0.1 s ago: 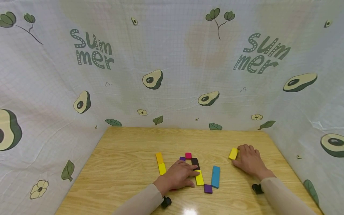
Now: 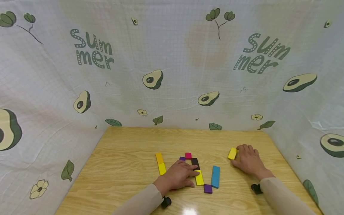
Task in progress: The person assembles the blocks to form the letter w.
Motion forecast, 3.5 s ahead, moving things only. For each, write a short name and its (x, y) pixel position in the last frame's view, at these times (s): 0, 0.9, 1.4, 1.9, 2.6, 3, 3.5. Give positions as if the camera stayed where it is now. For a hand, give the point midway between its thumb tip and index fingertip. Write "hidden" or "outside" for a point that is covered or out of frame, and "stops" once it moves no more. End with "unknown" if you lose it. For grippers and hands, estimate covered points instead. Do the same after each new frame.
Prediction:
small yellow rectangular block: (232, 153) (220, 156) (218, 159) stops
right hand: (237, 157) (224, 159) (222, 161) (222, 162) unknown

